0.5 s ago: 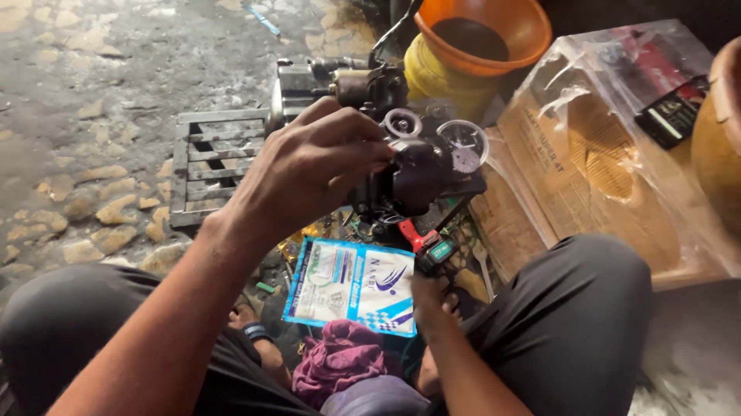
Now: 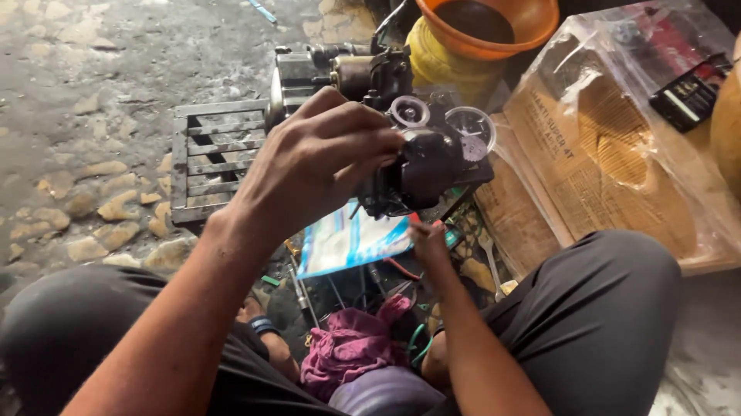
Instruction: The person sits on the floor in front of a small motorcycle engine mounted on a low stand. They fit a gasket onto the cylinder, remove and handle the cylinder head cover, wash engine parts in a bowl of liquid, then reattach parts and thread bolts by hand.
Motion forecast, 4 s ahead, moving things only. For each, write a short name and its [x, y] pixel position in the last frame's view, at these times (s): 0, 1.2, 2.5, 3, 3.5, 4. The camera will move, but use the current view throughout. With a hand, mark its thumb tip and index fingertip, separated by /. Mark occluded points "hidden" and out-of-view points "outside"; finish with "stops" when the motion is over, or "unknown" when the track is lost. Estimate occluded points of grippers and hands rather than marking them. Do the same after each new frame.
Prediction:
blue and white plastic packet: [351, 242] [364, 221] stops
pink cloth rag: [351, 347] [395, 251] [318, 361] [333, 341] stops
metal T-handle socket wrench: hidden [339, 333] hidden [375, 293] [376, 276] hidden
left hand: [387, 161]/[398, 146] [389, 160]/[397, 146] [393, 163]/[397, 147] [399, 160]/[405, 145] [384, 154]/[397, 130] [375, 152]/[408, 137]
right hand: [409, 231]/[408, 224] [435, 233]/[440, 230] [334, 320]/[343, 326] [366, 311]/[365, 303] [400, 249]/[407, 264] [476, 281]/[476, 270]

